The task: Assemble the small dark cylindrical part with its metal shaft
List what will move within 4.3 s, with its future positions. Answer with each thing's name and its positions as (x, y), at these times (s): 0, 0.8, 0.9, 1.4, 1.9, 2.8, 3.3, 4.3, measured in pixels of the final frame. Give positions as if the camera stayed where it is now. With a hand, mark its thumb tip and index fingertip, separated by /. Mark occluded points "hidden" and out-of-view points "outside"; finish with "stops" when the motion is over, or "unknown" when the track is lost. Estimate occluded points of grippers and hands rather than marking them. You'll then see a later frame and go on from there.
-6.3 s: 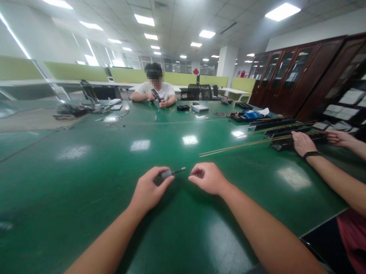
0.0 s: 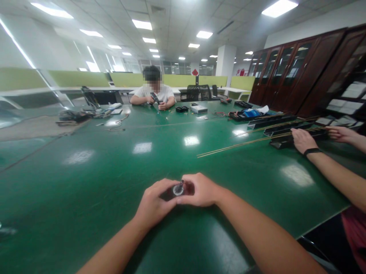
dark cylindrical part with metal shaft: (178, 190) (174, 188) (174, 188) (174, 188) (174, 188) (171, 186) stops
left hand: (182, 197)/(180, 187) (175, 191)/(176, 184) (176, 191)/(176, 185) (179, 190)/(181, 183) (179, 191)/(176, 185) (178, 191)/(174, 184) stops
right hand: (176, 205)/(186, 194) (176, 198)/(180, 191) (177, 197)/(180, 189) (181, 191)/(180, 187) (181, 191)/(180, 188) (184, 187)/(184, 185) (186, 186)/(186, 185) (189, 184)/(188, 183)

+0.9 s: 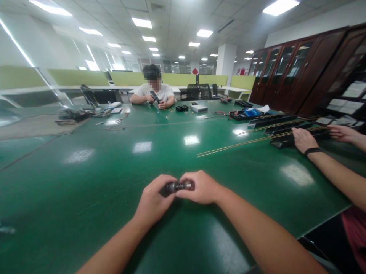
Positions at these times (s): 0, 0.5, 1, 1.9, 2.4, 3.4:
right hand: (177, 196)/(180, 188) (182, 191)/(181, 187) (182, 190)/(180, 188) (185, 186)/(184, 185) (187, 185)/(186, 184) (189, 183)/(188, 182)

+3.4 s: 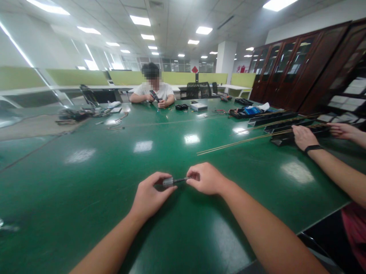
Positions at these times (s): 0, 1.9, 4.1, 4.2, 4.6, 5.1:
dark cylindrical part with metal shaft: hidden hidden hidden (124, 184) (177, 184) (176, 189)
left hand: (175, 186)/(171, 180) (138, 203)/(143, 193) unknown
right hand: (188, 181)/(188, 180) (178, 190)/(180, 186) (179, 198)/(179, 192) (180, 197)/(181, 192) (184, 204)/(190, 198) (179, 201)/(190, 198)

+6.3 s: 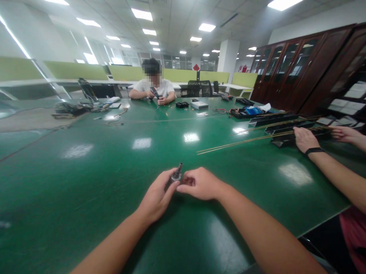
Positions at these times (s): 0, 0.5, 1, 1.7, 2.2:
dark cylindrical part with metal shaft: (176, 177) (173, 177) (175, 181) (175, 181) (167, 176)
left hand: (177, 183)/(179, 170) (176, 181)/(176, 167) (179, 186)/(180, 176) (178, 185)/(179, 177) (172, 179)/(171, 171)
right hand: (177, 190)/(184, 188) (178, 184)/(185, 183) (182, 182)/(183, 183) (184, 182)/(183, 180) (190, 177)/(189, 175)

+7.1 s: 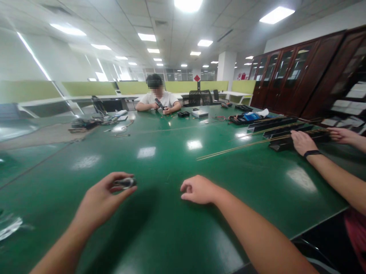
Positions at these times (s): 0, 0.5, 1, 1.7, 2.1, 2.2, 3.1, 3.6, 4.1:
dark cylindrical part with metal shaft: (127, 183) (178, 188) (178, 183) stops
left hand: (147, 183)/(142, 176) (181, 190)/(183, 184) (182, 188)/(182, 181) (182, 188)/(179, 180) (181, 186)/(181, 178) (181, 185)/(181, 177) (182, 188)/(181, 181) stops
right hand: (182, 198)/(182, 193) (188, 193)/(186, 191) (188, 193)/(186, 188) (188, 189)/(184, 185) (188, 184)/(184, 176) (188, 185)/(183, 178) (186, 188)/(183, 187) stops

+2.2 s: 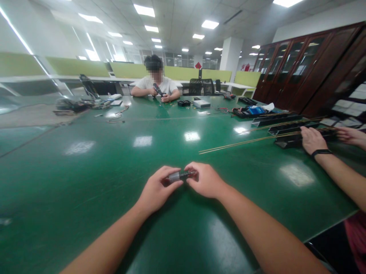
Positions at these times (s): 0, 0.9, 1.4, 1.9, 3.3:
right hand: (189, 180)/(184, 173) (187, 184)/(184, 182) (187, 183)/(183, 182) (186, 182)/(185, 180) (189, 177)/(189, 176)

